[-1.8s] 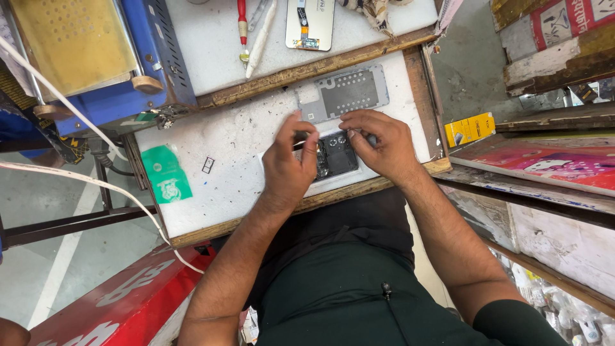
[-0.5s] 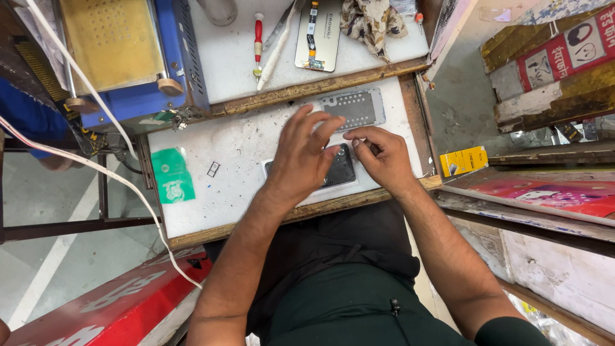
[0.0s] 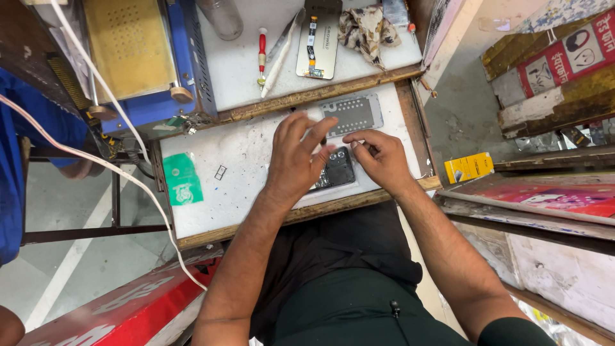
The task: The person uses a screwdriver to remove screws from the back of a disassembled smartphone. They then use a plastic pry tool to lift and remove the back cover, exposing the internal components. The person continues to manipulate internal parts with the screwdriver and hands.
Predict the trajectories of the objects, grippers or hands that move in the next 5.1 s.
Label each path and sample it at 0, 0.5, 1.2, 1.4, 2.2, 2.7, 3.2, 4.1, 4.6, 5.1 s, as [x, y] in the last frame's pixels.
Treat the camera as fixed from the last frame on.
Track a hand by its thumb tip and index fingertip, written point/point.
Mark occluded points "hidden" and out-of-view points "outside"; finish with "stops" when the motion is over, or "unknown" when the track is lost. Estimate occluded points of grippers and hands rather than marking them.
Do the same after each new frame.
black-handled precision screwdriver: hidden hidden hidden hidden [195, 173] [197, 177] [237, 167] [317, 162] [300, 170] [312, 173]
left hand: [329, 151]/[336, 126] [328, 146]/[335, 121] [340, 150]/[352, 129] [343, 154]/[354, 134] [213, 170]/[173, 157] [213, 172]/[176, 164] [251, 167]/[221, 152] [329, 169]/[308, 137] [313, 178]/[294, 148] [325, 182]/[306, 151]
right hand: [356, 146]/[348, 139] [354, 141]/[348, 136] [363, 141]/[357, 137] [366, 144]/[360, 139] [364, 146]/[357, 141] [372, 149]/[365, 144] [370, 149]/[362, 144] [371, 148]/[359, 140] [365, 189]/[358, 180] [361, 200]/[352, 192]

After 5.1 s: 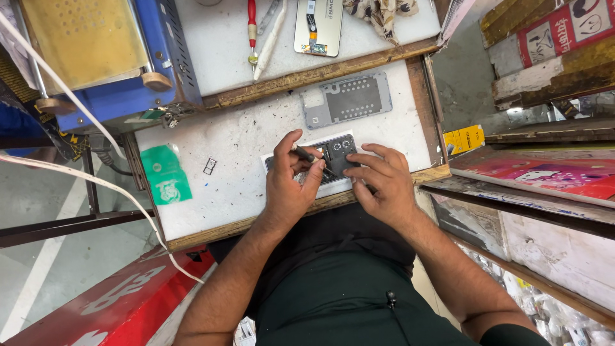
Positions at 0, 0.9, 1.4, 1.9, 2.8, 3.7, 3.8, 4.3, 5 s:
black-handled precision screwdriver: [306, 155] [308, 160] [309, 162] hidden hidden hidden hidden [243, 108] [276, 137]
left hand: [319, 164]/[298, 132] [320, 167]/[300, 137] [322, 170]/[304, 141] [345, 188]/[373, 181] [349, 187]/[372, 177] [355, 170]/[382, 166] [355, 175]/[383, 169] [253, 108]/[232, 91] [287, 135]/[267, 117]
right hand: [357, 181]/[348, 173] [350, 183]/[348, 178] [354, 179]/[351, 174] [390, 152]/[383, 148] [383, 148]/[377, 143] [395, 152]/[391, 148] [395, 152]/[390, 148] [381, 156]/[377, 151] [366, 164]/[365, 151]

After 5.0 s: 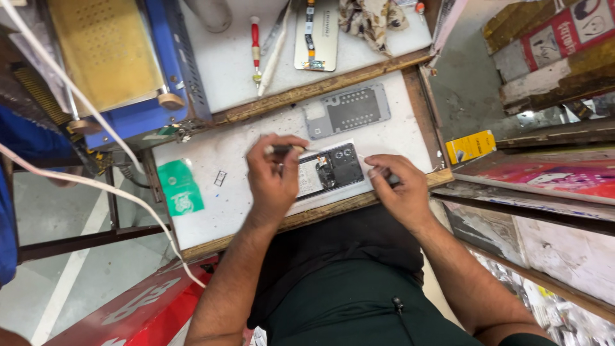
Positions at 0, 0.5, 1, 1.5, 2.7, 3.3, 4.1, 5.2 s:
black-handled precision screwdriver: [283, 150] [330, 172] [339, 181] [320, 156] [305, 162] [317, 162] [322, 174] hidden
left hand: [294, 148]/[274, 131] [342, 178]/[329, 159] [353, 185]/[344, 169] [335, 161]/[318, 144] [317, 165]/[298, 144] [328, 165]/[310, 143] [335, 175]/[320, 157] [348, 186]/[368, 167]
right hand: [373, 173]/[370, 161] [358, 184]/[359, 171] [357, 184]/[361, 178] [358, 183]/[367, 148] [363, 188]/[356, 156] [381, 187]/[367, 152] stops

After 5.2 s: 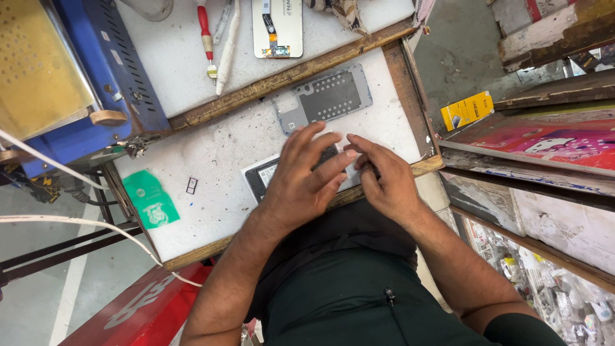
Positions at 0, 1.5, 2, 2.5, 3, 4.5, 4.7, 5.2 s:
black-handled precision screwdriver: hidden hidden hidden hidden hidden [215, 134] [213, 146] [140, 197]
left hand: [333, 173]/[350, 155] [353, 152]/[367, 131] [353, 154]/[375, 135] [354, 154]/[381, 139] [355, 153]/[381, 138] [226, 132]/[210, 131] [225, 143]/[199, 140] [156, 197]/[130, 188]
right hand: [369, 167]/[353, 135] [370, 159]/[361, 145] [368, 157]/[359, 143] [369, 158]/[360, 145] [374, 158]/[363, 140] [375, 152]/[358, 132] [376, 148]/[363, 131] [446, 88]/[447, 62]

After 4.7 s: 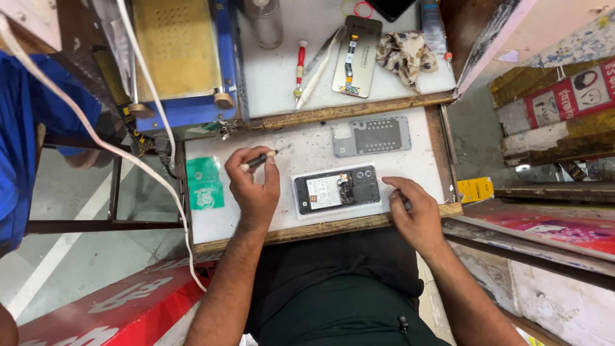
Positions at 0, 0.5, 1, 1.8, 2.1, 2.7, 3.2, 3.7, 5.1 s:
black-handled precision screwdriver: [259, 160] [172, 191] [179, 215] [305, 144] [308, 143] [273, 172] [278, 182] [286, 184] [214, 179]
left hand: [270, 160]/[251, 151] [187, 194]/[167, 181] [189, 207]/[184, 208] [290, 143]/[296, 129] [292, 142]/[291, 141] [290, 164]/[291, 162] [302, 174]/[302, 171] [288, 185]/[288, 174] [287, 129]/[284, 114]
right hand: [397, 197]/[388, 180] [464, 160]/[467, 139] [453, 163]/[453, 143] [446, 166]/[454, 147] [444, 164]/[450, 147] [450, 168]/[458, 151] [462, 168]/[472, 148] [463, 169]/[472, 150] [457, 169]/[464, 150]

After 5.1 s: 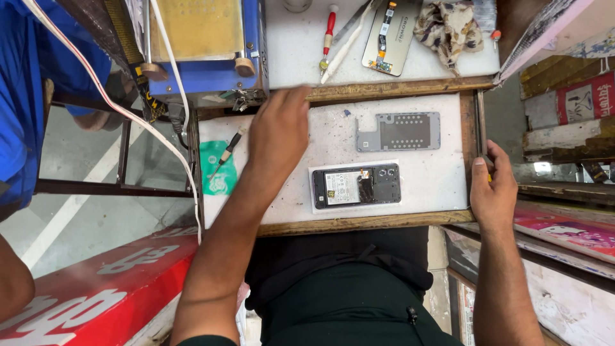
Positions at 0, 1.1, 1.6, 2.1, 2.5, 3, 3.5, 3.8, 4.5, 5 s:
red-handled precision screwdriver: [329, 34] [273, 116] [271, 140] [260, 147] [289, 152] [372, 151] [375, 156] hidden hidden hidden
left hand: [305, 104]/[303, 86] [287, 127]/[271, 108] [284, 152]/[255, 118] [274, 157]/[241, 128] [303, 165]/[265, 130] [376, 168]/[362, 126] [377, 171]/[367, 133] [387, 185]/[409, 176] [403, 182]/[430, 166] [404, 181]/[431, 166]
right hand: [479, 159]/[490, 139] [474, 157]/[485, 138] [479, 162]/[493, 144] [488, 169]/[499, 153] [433, 185]/[432, 173] [397, 187]/[394, 174] [399, 186]/[394, 173] [401, 186]/[397, 174] [407, 181]/[406, 166] [407, 181]/[408, 168]

